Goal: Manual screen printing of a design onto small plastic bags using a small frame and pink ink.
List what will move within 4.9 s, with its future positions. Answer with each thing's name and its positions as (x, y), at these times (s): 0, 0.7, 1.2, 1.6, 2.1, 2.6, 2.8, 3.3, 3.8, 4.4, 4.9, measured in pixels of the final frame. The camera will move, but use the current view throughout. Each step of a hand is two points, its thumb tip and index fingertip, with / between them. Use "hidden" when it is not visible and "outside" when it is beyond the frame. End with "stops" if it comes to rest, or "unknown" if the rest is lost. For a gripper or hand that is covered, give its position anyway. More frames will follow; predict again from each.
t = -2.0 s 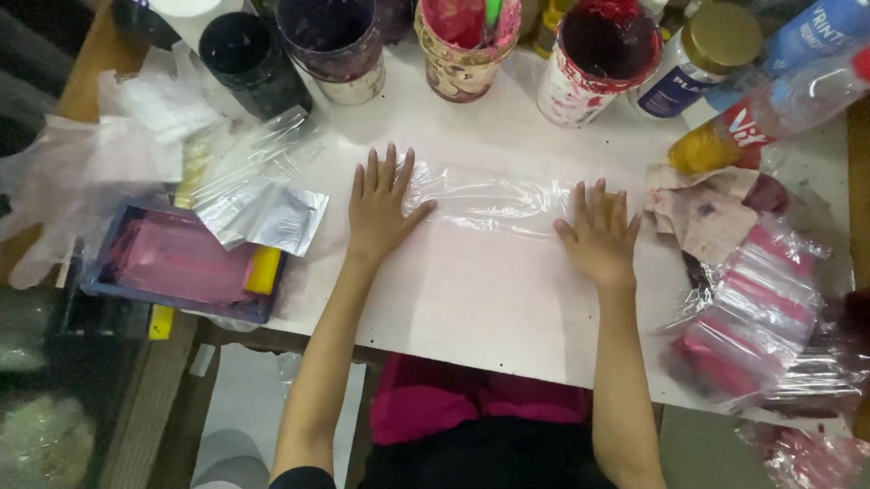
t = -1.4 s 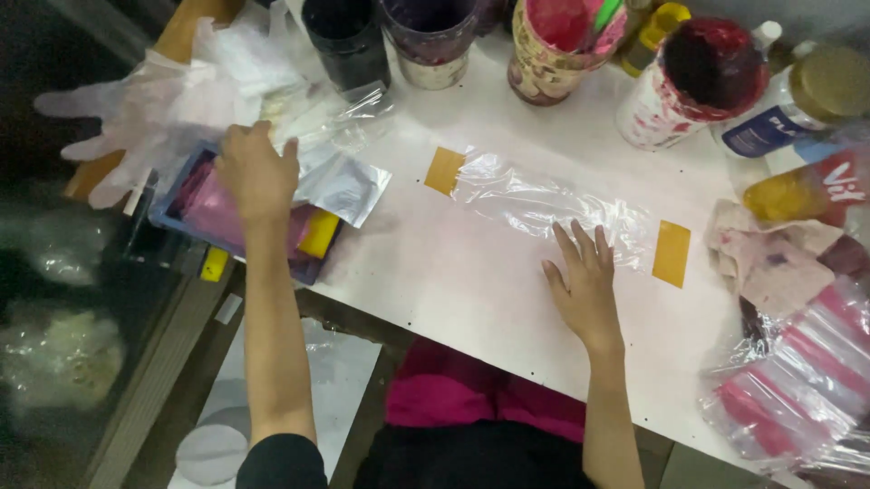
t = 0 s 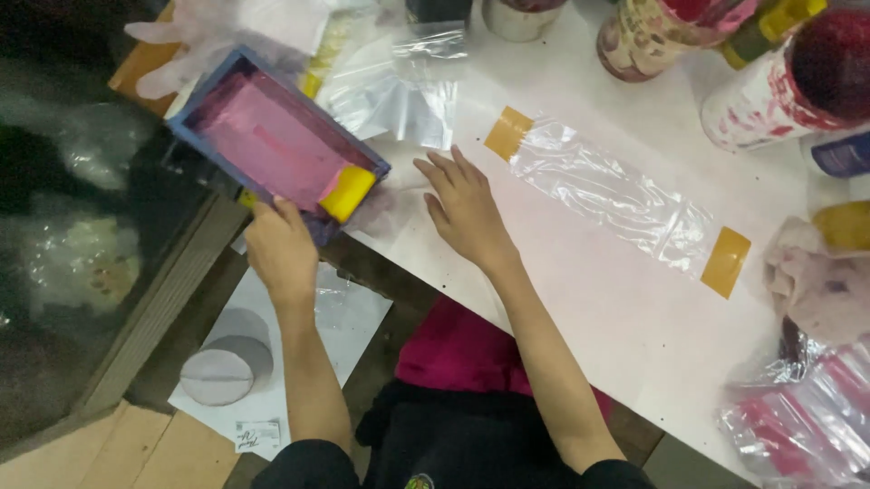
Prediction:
small blue screen printing frame with pink mesh: (276, 143) (436, 144) (552, 161) (539, 161) (535, 159) (533, 160) (536, 157) stops
small yellow squeegee: (347, 193) (462, 247) (527, 232) (509, 220) (506, 219) (504, 218) (511, 217) (502, 219) (515, 190) (543, 129) (528, 172)
left hand: (281, 197)/(282, 216) (421, 198)/(409, 208) (520, 171)/(506, 155) (504, 164)/(496, 128) (500, 162)/(492, 128) (494, 160)/(486, 128) (498, 177)/(481, 125) (524, 245)/(479, 170) (546, 245)/(479, 164) (556, 245)/(486, 164) (554, 245)/(487, 164)
right hand: (429, 197)/(415, 162) (557, 260)/(570, 220) (590, 257)/(599, 221) (563, 245)/(577, 214) (561, 238)/(572, 211) (547, 241)/(568, 209) (549, 242)/(582, 206) (510, 239)/(518, 215) (529, 194)/(529, 192) (566, 143)/(553, 126) (548, 182)/(534, 172)

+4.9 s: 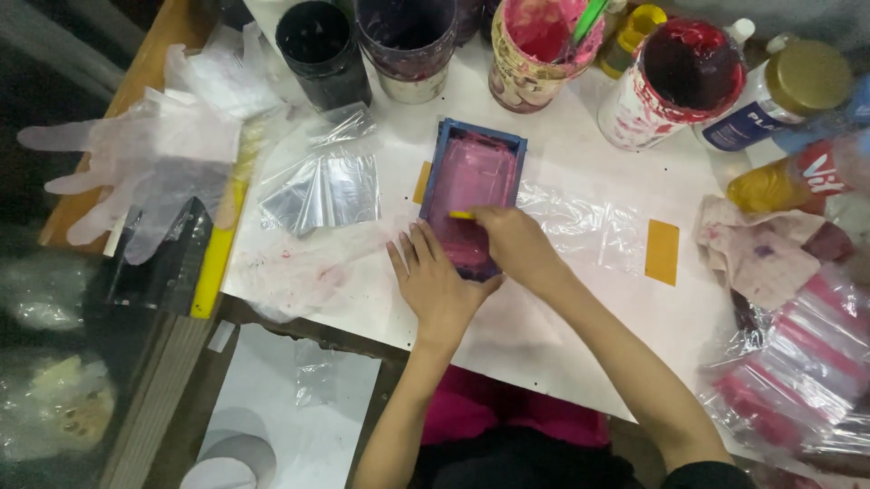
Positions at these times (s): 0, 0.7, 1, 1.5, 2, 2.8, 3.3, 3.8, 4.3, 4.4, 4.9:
small yellow squeegee: (466, 215) (462, 194) (459, 238) (471, 163) (462, 219) (467, 175) (457, 236) (482, 157) (453, 233) (460, 220) (465, 158)
left hand: (502, 280)/(420, 223) (503, 282)/(420, 223) (482, 274)/(422, 224) (503, 281)/(421, 224) (504, 275)/(422, 223) (503, 283)/(422, 225) (484, 275)/(420, 225) (507, 283)/(419, 224) (490, 278)/(420, 224) (501, 279)/(420, 221) (506, 281)/(418, 221)
right hand: (481, 224)/(466, 218) (482, 210)/(466, 194) (480, 251)/(463, 239) (487, 171)/(469, 163) (484, 230)/(464, 219) (488, 183)/(468, 169) (481, 249)/(461, 237) (488, 165)/(479, 156) (479, 250)/(457, 230) (480, 232)/(461, 219) (482, 166)/(465, 151)

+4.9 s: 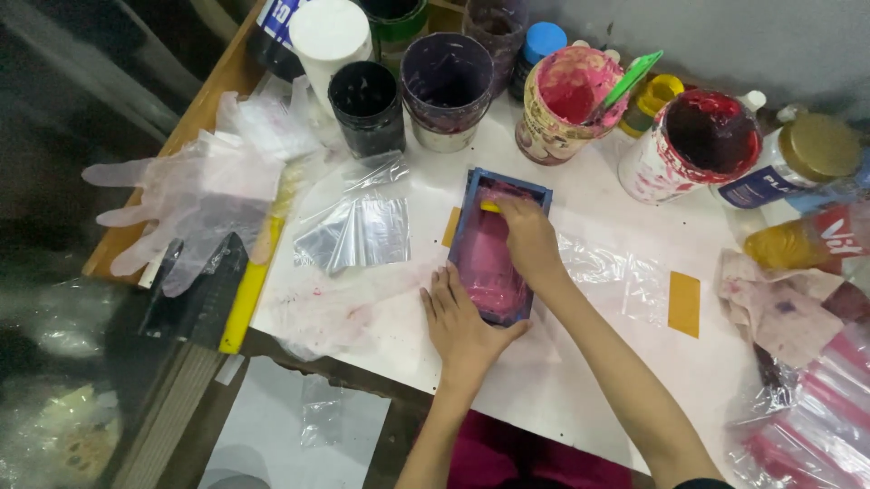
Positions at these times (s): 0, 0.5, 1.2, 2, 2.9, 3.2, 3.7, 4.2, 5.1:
small yellow squeegee: (492, 206) (480, 272) (478, 295) (509, 216) (501, 239) (500, 199) (504, 208) (505, 210) (502, 262)
left hand: (532, 328)/(447, 266) (512, 325)/(448, 267) (500, 326)/(442, 267) (534, 332)/(455, 263) (531, 329)/(455, 263) (529, 333)/(453, 263) (530, 330)/(451, 261) (528, 329)/(452, 262) (503, 313)/(449, 262)
right hand: (508, 215)/(493, 200) (501, 284)/(481, 271) (490, 312)/(478, 300) (510, 222)/(504, 215) (514, 246)/(499, 240) (509, 202)/(495, 197) (518, 215)/(505, 202) (518, 218)/(511, 210) (504, 278)/(501, 273)

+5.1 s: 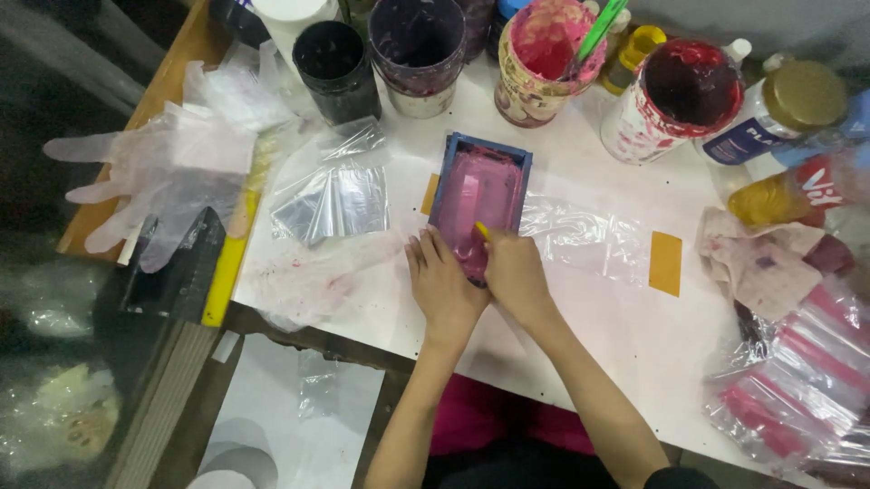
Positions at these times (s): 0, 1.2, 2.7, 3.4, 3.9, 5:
small yellow squeegee: (484, 231) (479, 165) (483, 165) (466, 245) (488, 162) (486, 182)
left hand: (486, 281)/(429, 231) (514, 298)/(433, 233) (513, 295)/(433, 232) (502, 293)/(432, 233) (512, 296)/(432, 232) (510, 299)/(430, 234)
right hand: (487, 246)/(484, 242) (489, 171)/(480, 168) (487, 169)/(479, 167) (485, 252)/(466, 246) (494, 166)/(487, 164) (488, 187)/(473, 180)

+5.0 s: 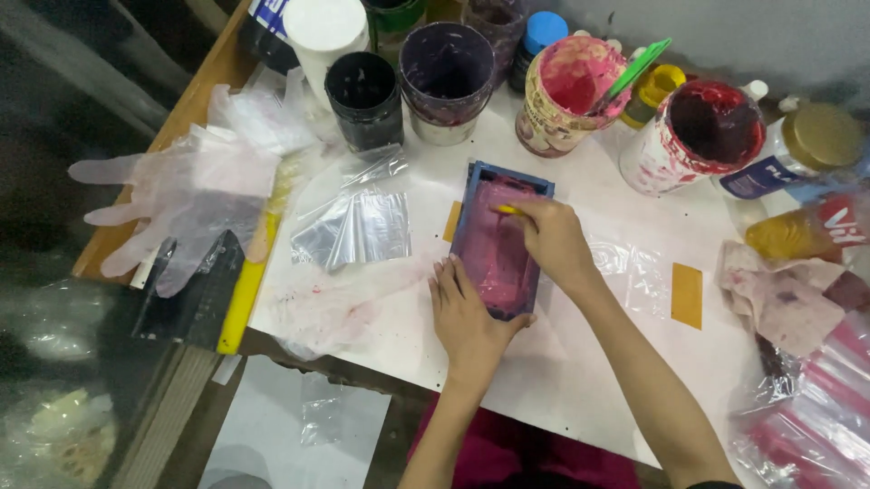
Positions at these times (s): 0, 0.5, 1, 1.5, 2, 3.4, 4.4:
small yellow squeegee: (511, 209) (486, 233) (483, 288) (517, 298) (513, 213) (486, 281) (497, 251)
left hand: (533, 328)/(453, 259) (538, 322)/(453, 252) (533, 321)/(453, 259) (532, 324)/(457, 260) (536, 323)/(459, 258) (515, 307)/(457, 262) (523, 310)/(458, 261)
right hand: (513, 214)/(498, 207) (499, 238)/(483, 233) (489, 280)/(477, 284) (520, 282)/(505, 291) (520, 216)/(512, 214) (503, 290)/(485, 280) (511, 270)/(498, 252)

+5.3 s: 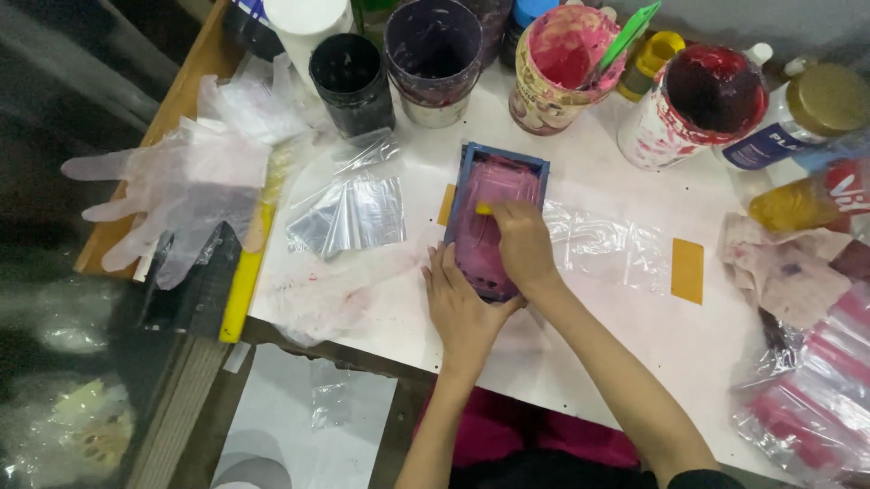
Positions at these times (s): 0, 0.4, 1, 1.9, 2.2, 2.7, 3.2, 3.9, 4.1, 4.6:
small blue screen printing frame with pink mesh: (495, 221) (497, 221) (501, 229) (510, 222) (511, 223) (483, 217) (269, 250) (217, 252) (228, 249) (278, 270)
small yellow squeegee: (487, 209) (480, 270) (493, 285) (498, 281) (496, 281) (453, 281) (295, 310) (267, 301) (282, 296) (319, 316)
left hand: (531, 302)/(451, 244) (508, 287)/(447, 246) (536, 313)/(454, 234) (534, 299)/(458, 225) (535, 297)/(454, 226) (496, 308)/(402, 224) (341, 299)/(221, 286) (316, 278)/(203, 299) (329, 278)/(213, 288) (454, 274)/(443, 259)
right hand: (506, 219)/(490, 207) (497, 278)/(479, 268) (541, 264)/(536, 252) (559, 261)/(543, 244) (561, 262)/(543, 244) (564, 264)/(545, 244) (529, 261)/(521, 242) (357, 317)/(345, 292) (372, 316)/(362, 290) (640, 244)/(661, 220)

